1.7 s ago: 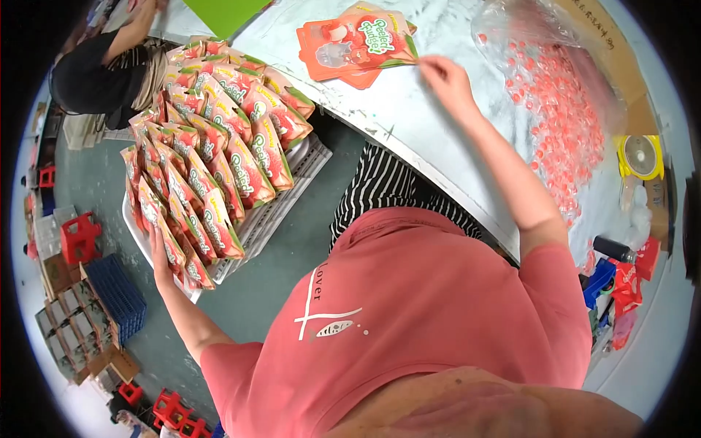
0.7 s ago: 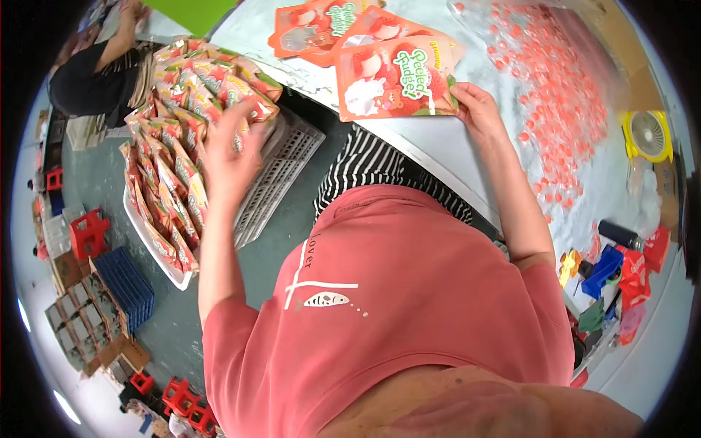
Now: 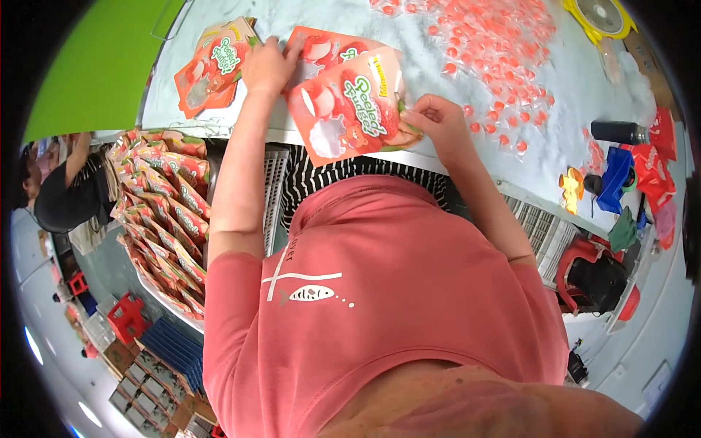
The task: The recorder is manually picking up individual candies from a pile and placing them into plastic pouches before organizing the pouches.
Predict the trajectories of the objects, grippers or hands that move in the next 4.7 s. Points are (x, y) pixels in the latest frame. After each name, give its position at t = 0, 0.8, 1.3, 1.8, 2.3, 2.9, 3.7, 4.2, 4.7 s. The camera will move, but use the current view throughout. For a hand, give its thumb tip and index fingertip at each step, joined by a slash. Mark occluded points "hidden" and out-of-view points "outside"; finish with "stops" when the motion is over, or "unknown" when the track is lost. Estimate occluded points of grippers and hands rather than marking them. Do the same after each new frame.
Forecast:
red Peeled Fudge pouch: (349, 107) (346, 122) (364, 118) (346, 86) (376, 83) (394, 100) (377, 179) (323, 156) (329, 154)
red Peeled Fudge pouch: (326, 53) (234, 58) stops
red candy in clear wrapper: hidden hidden hidden hidden hidden hidden (468, 111) (468, 111) (435, 98)
red candy in clear wrapper: hidden hidden hidden hidden hidden hidden (474, 128) (474, 128) (439, 112)
left hand: (297, 47)/(277, 47) (215, 67)/(199, 68) (369, 110)/(349, 123) (382, 120)/(368, 124) (404, 132)/(395, 133) (428, 167)/(420, 163) (373, 182)/(372, 154) (306, 150)/(309, 144) (311, 154)/(314, 146)
right hand: (405, 115)/(410, 120) (398, 127)/(404, 131) (386, 117)/(397, 124) (393, 136)/(392, 121) (416, 118)/(399, 109) (416, 109)/(392, 86) (386, 191)/(382, 181) (490, 125)/(497, 106) (442, 117)/(449, 96)

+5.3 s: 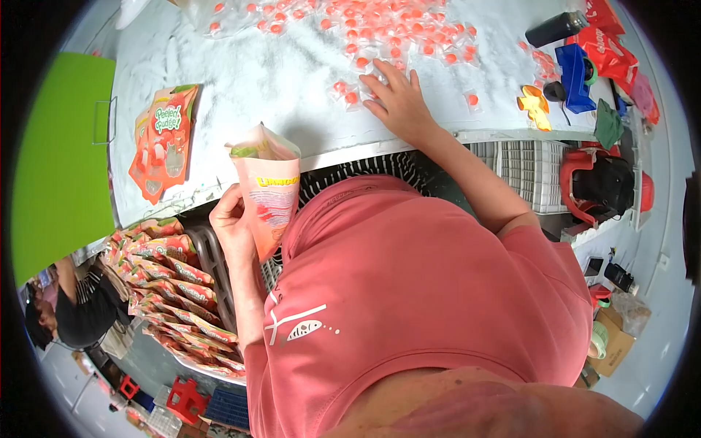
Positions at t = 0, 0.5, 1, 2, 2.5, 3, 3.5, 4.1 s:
red Peeled Fudge pouch: (269, 188) (277, 195) (299, 198) (313, 200) (313, 198) stops
left hand: (258, 193)/(256, 182) (267, 194)/(265, 185) (282, 193)/(282, 181) (294, 193)/(296, 185) (296, 191)/(295, 185) stops

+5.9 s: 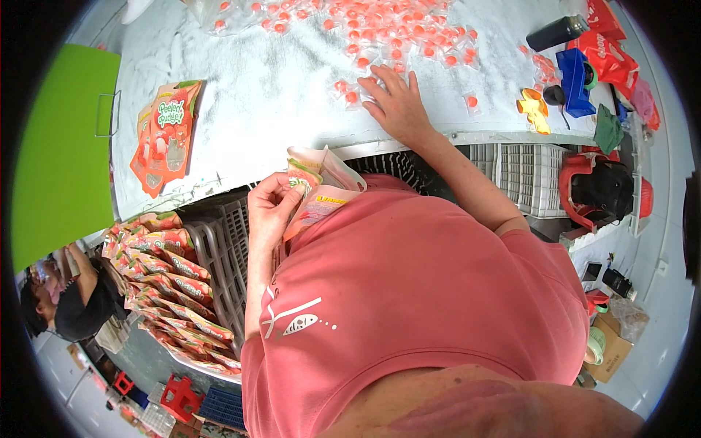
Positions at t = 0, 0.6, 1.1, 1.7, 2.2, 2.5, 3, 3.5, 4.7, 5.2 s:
left hand: (297, 187)/(300, 185) (299, 188)/(302, 186) (297, 187)/(300, 185) (298, 186)/(301, 184) (301, 185)/(302, 183) (302, 184)/(305, 182) (308, 180)/(309, 177) stops

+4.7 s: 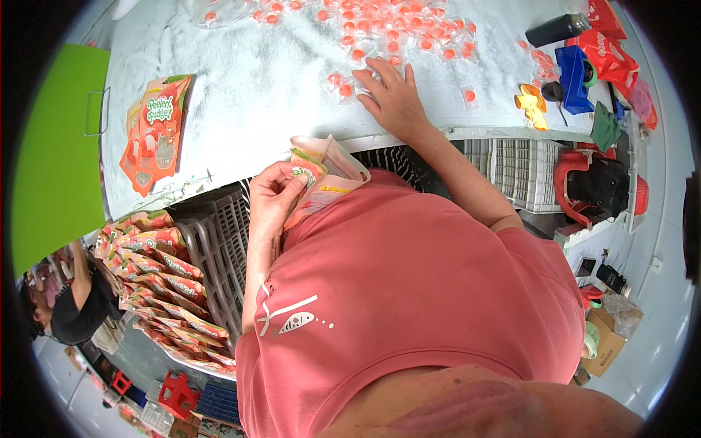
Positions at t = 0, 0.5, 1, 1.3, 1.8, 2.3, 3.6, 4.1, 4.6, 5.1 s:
red Peeled Fudge pouch: (322, 182) (323, 182) (324, 180) (325, 180) (322, 178) (290, 184) (237, 192) (221, 199) (221, 199) (210, 217)
red candy in clear wrapper: (334, 79) (334, 79) (334, 79) (334, 79) (334, 79) (334, 79) (286, 95) (276, 99) (276, 99) (222, 109)
red candy in clear wrapper: (345, 90) (345, 90) (345, 90) (345, 90) (345, 90) (345, 90) (300, 120) (292, 125) (292, 125) (236, 135)
red candy in clear wrapper: hidden hidden hidden hidden hidden (368, 97) hidden (328, 116) (328, 115) hidden
left hand: (303, 176)/(304, 171) (305, 176)/(305, 171) (304, 174)/(307, 170) (305, 175)/(306, 171) (303, 174)/(305, 171) (269, 182)/(269, 174) (220, 200)/(213, 188) (205, 210)/(197, 200) (204, 210)/(196, 201) (203, 224)/(191, 213)
right hand: (363, 96)/(359, 73) (363, 96)/(359, 74) (363, 96)/(359, 73) (364, 97)/(359, 73) (362, 96)/(357, 74) (376, 91)/(369, 71) (305, 106)/(292, 92) (335, 111)/(322, 95) (320, 126)/(310, 95) (238, 140)/(222, 109)

